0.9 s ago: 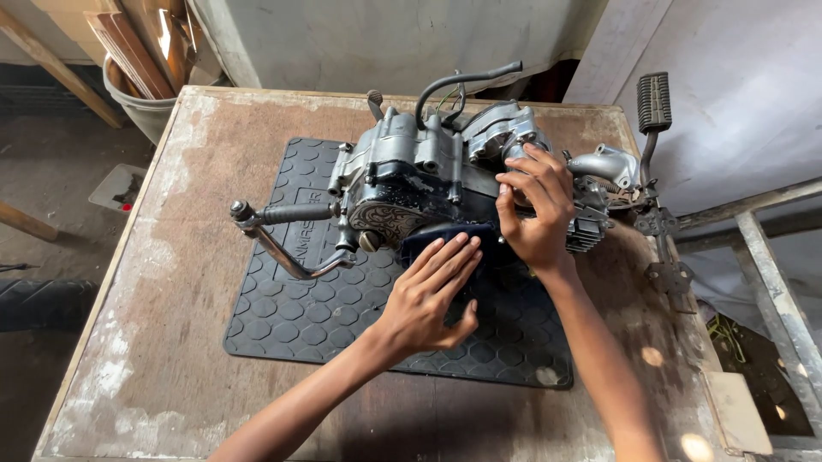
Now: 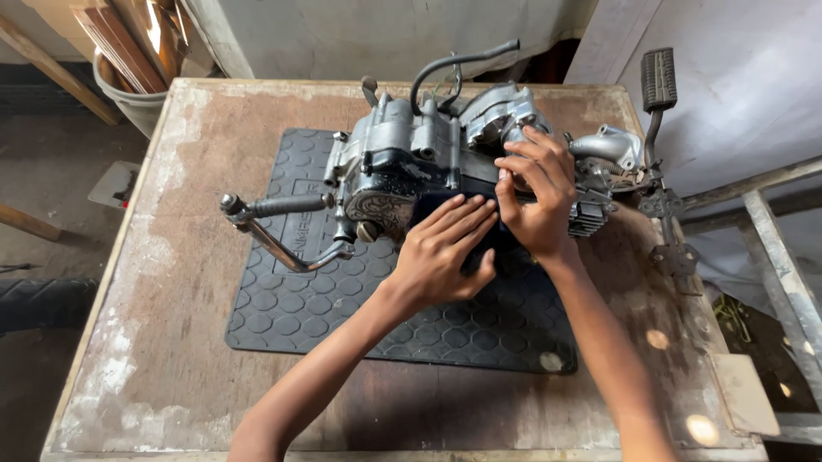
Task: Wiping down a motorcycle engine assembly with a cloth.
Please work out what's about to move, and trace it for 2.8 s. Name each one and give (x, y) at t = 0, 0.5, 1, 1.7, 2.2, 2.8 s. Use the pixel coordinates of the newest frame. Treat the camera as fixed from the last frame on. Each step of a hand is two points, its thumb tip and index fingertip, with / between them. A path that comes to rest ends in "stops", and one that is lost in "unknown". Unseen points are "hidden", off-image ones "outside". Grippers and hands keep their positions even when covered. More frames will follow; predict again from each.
dark blue cloth: (452, 213) (435, 231) (450, 219) (449, 217) (453, 207) (443, 227)
left hand: (494, 248)/(500, 214) (463, 274)/(471, 239) (489, 263)/(494, 225) (488, 260)/(492, 220) (496, 249)/(497, 201) (476, 273)/(479, 221)

